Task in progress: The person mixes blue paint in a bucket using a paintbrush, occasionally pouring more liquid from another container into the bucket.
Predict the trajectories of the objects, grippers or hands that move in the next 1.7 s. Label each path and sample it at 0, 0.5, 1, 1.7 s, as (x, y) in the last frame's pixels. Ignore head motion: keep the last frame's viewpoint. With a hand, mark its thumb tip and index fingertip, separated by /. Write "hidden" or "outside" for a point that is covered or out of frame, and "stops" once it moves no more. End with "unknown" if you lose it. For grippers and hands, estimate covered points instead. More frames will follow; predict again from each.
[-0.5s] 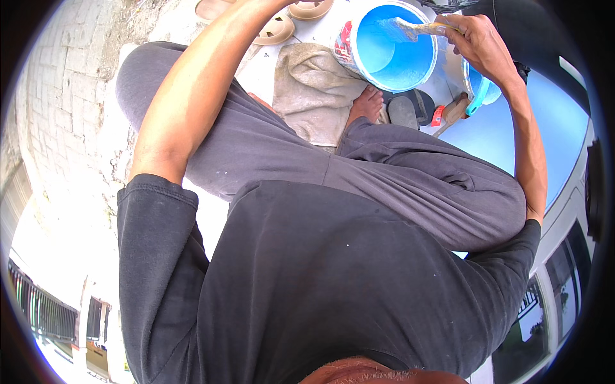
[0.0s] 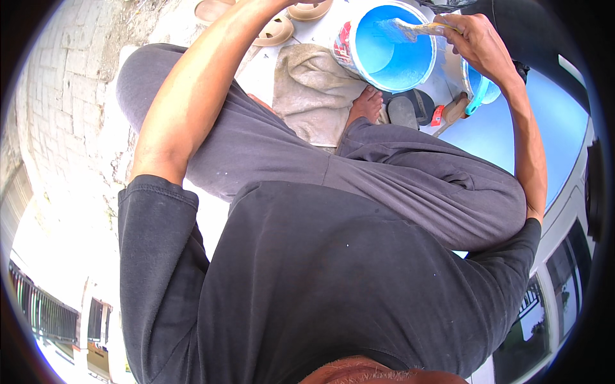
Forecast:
paintbrush with wooden handle: (419, 29) (384, 26) (387, 50) (406, 35)
left hand: outside outside outside (377, 8)/outside
right hand: (444, 30)/(436, 16) (399, 37)/(391, 26) (402, 58)/(402, 48) (435, 44)/(449, 41)

